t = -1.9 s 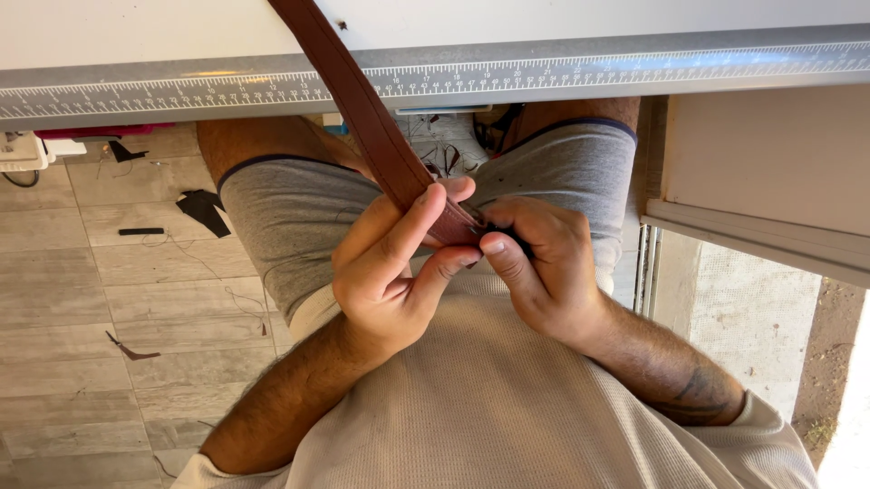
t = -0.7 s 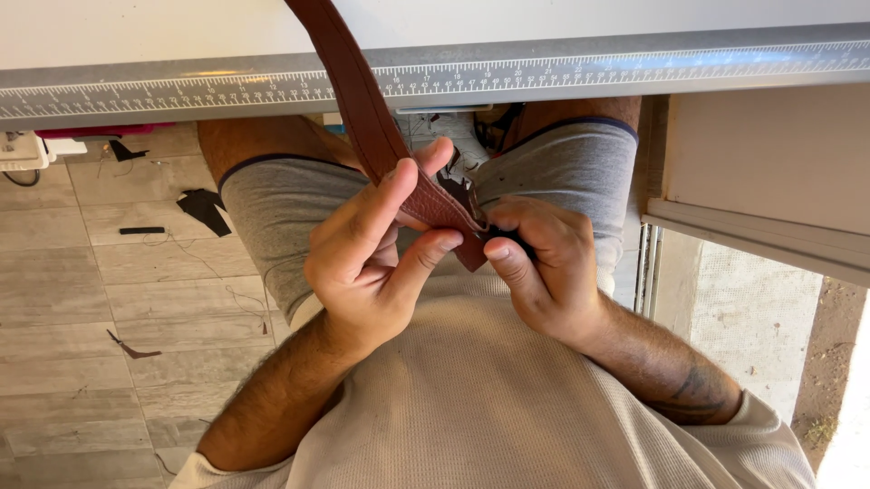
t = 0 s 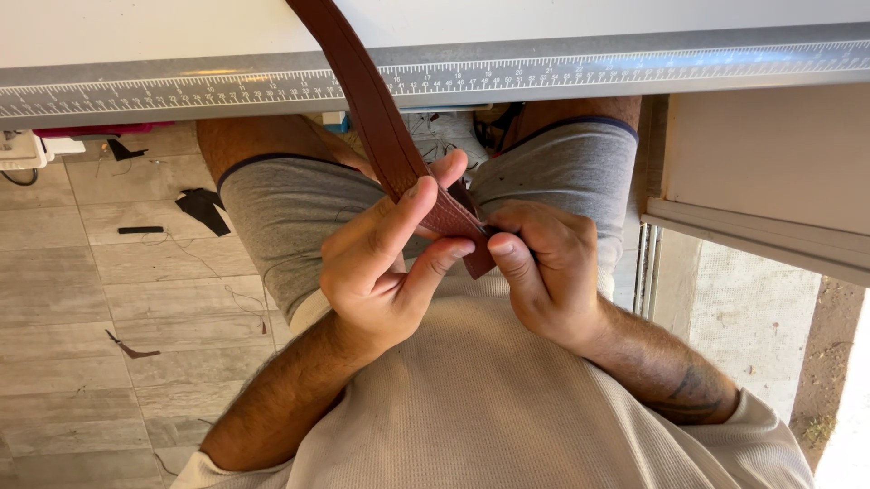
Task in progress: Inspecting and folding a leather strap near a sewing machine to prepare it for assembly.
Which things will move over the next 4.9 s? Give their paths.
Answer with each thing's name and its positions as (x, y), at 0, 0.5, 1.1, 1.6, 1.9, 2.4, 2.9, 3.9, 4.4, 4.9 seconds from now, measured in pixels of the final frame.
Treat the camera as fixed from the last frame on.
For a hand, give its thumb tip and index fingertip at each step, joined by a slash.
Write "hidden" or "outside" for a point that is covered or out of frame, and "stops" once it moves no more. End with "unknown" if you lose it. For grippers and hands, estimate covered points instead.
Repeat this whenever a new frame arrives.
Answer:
long brown leather strap: (401, 163) (419, 171) (397, 139) (390, 164) (400, 165) (399, 143) (389, 160) (360, 126) (400, 157) (404, 168)
left hand: (466, 240)/(430, 182) (472, 245)/(449, 190) (457, 219)/(424, 149) (458, 235)/(424, 176) (468, 240)/(430, 176) (453, 222)/(421, 160) (453, 234)/(420, 181) (416, 197)/(388, 145) (454, 236)/(431, 188) (462, 249)/(431, 202)
right hand: (500, 242)/(489, 231) (505, 234)/(483, 235) (499, 246)/(484, 230) (497, 246)/(484, 236) (497, 249)/(481, 231) (500, 243)/(487, 224) (494, 245)/(487, 235) (510, 240)/(493, 267) (496, 242)/(483, 250) (503, 253)/(490, 244)

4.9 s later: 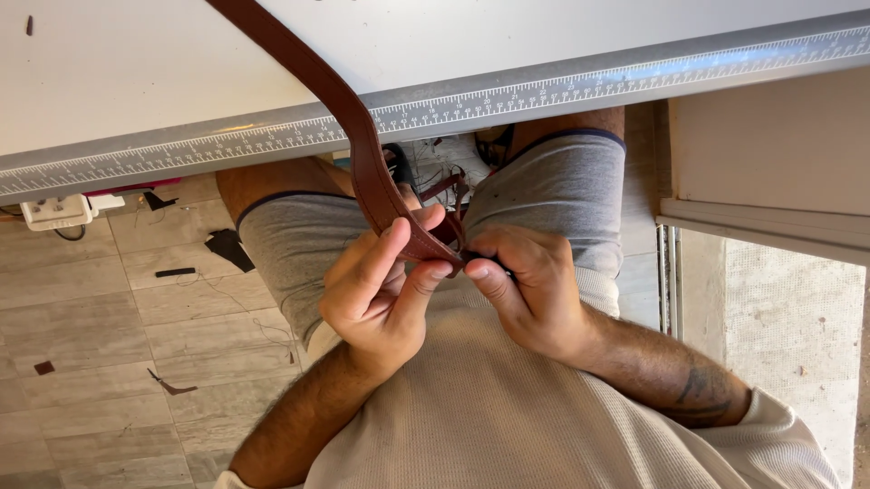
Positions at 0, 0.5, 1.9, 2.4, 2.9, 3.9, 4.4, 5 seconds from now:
long brown leather strap: (381, 200) (375, 198) (354, 213) (364, 194) (329, 151) (351, 191) stops
black thread snips: (484, 259) (509, 266) (490, 285) (509, 267) (480, 234) (461, 253) (461, 248) (457, 253)
left hand: (439, 267)/(403, 228) (437, 267)/(388, 215) (293, 174)/(228, 102) (292, 157)/(201, 73) (396, 211)/(357, 161) (416, 246)/(374, 211) stops
right hand: (475, 267)/(470, 260) (442, 287)/(461, 247) (445, 286)/(460, 279) (461, 269)/(467, 254) (496, 221)/(445, 219) (434, 256)/(427, 250) (453, 245)/(442, 248) (437, 252)/(436, 247)

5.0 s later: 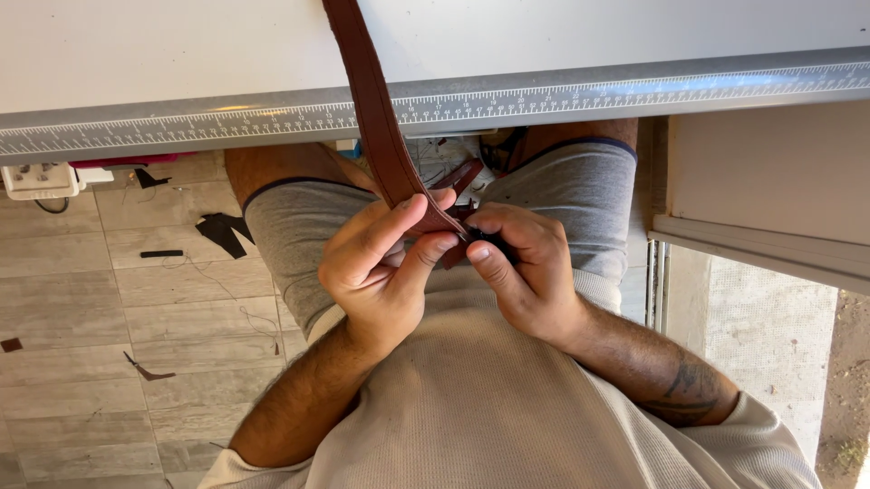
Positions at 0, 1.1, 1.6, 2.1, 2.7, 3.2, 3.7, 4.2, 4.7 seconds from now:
long brown leather strap: (397, 177) (412, 182) (429, 200) (395, 179) (405, 187) (436, 190) (399, 167) (403, 175) (407, 181)
left hand: (453, 234)/(421, 198) (466, 244)/(433, 202) (450, 225)/(418, 166) (454, 240)/(416, 193) (459, 252)/(433, 208) (448, 225)/(434, 137) (455, 238)/(425, 184) (460, 240)/(429, 192) (463, 246)/(433, 196)
right hand: (475, 242)/(468, 237) (484, 237)/(473, 240) (486, 250)/(479, 234) (485, 256)/(475, 239) (486, 256)/(477, 242) (485, 248)/(478, 241) (493, 253)/(479, 236) (494, 253)/(485, 242) (498, 251)/(487, 237)

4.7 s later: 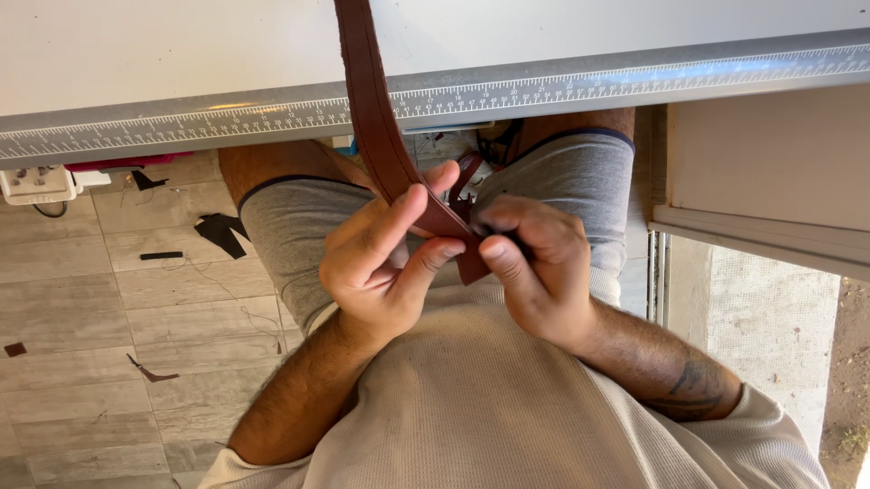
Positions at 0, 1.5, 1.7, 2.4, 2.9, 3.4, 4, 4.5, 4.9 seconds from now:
long brown leather strap: (396, 175) (403, 185) (414, 200) (398, 224) (398, 226) (397, 229) (400, 226) (426, 225) (417, 216)
black thread snips: (495, 235) (543, 205) (502, 226) (492, 250) (492, 254) (491, 253) (496, 249) (496, 262) (508, 267)
left hand: (456, 240)/(422, 190) (431, 224)/(364, 129) (445, 236)/(381, 147) (437, 244)/(360, 188) (443, 248)/(360, 186) (443, 250)/(362, 190) (440, 250)/(368, 187) (398, 212)/(351, 133) (348, 164)/(264, 70)
right hand: (490, 245)/(480, 231) (520, 206)/(499, 180) (520, 242)/(471, 224) (482, 265)/(469, 244) (485, 266)/(471, 242) (480, 265)/(471, 247) (487, 261)/(473, 240) (457, 271)/(476, 261) (470, 270)/(492, 268)

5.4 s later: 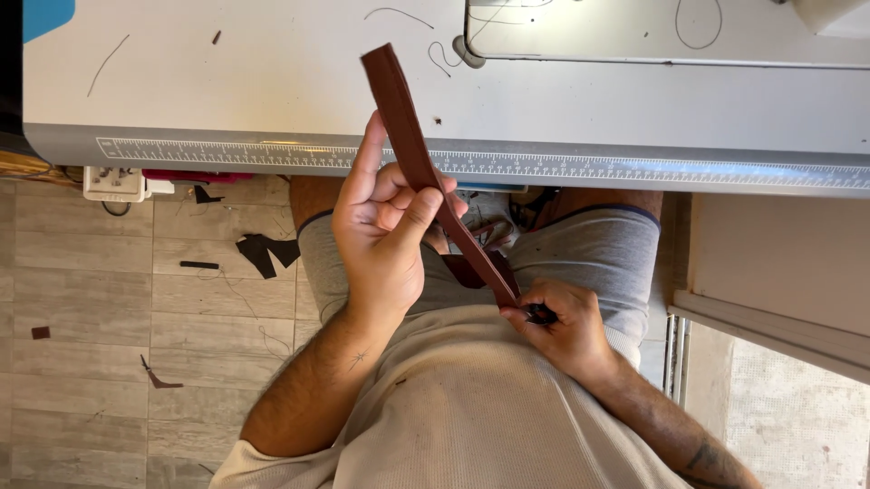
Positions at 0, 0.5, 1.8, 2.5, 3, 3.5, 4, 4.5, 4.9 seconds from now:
long brown leather strap: (465, 242) (448, 179) (387, 282) (594, 306) (639, 329) (504, 286) (512, 266) (506, 306) (460, 273)
black thread snips: (540, 314) (578, 279) hidden hidden hidden (662, 214) (596, 356) (597, 316) (743, 215)
left hand: (430, 189)/(378, 118) (443, 203)/(413, 125) (31, 219)/(22, 210) (327, 313)/(329, 265) (570, 331)/(573, 320) (482, 297)/(483, 222) (496, 275)/(495, 246) (501, 285)/(498, 218) (295, 415)/(311, 301)
right hand: (504, 310)/(521, 311) (546, 283)/(550, 292) unknown

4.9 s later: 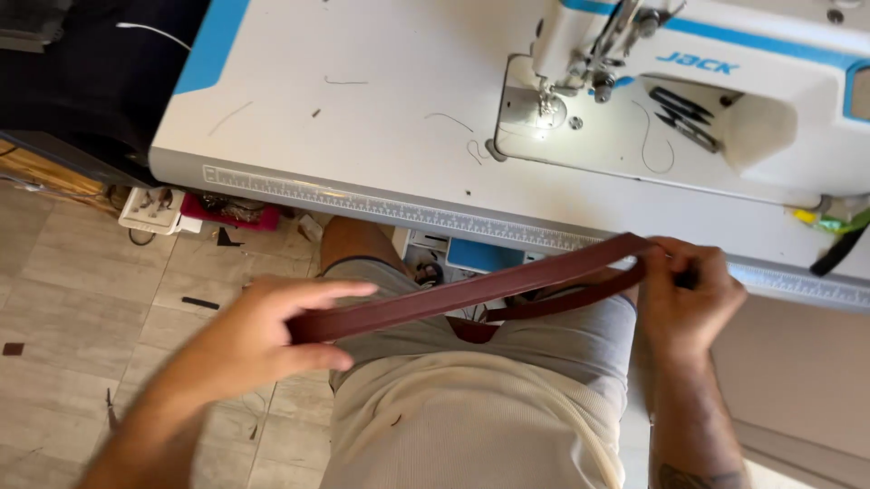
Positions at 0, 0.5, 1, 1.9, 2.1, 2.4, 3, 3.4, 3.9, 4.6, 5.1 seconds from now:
long brown leather strap: (483, 288) (380, 267) (370, 346) (235, 156) (242, 134) (287, 164) (342, 192) (358, 194) (376, 197) (415, 203) (426, 206)
black thread snips: (687, 277) hidden hidden hidden hidden (397, 7) (516, 326) (536, 328) (536, 319) (537, 335) (529, 339)
left hand: (349, 368)/(374, 287) outside (68, 358)/(143, 313) (70, 429)/(116, 380) (311, 344)/(345, 322) (404, 274)/(428, 253) (422, 212)/(428, 180) (480, 266)/(467, 206) (492, 294)/(483, 250) (502, 323)/(482, 271) (497, 330)/(485, 285)

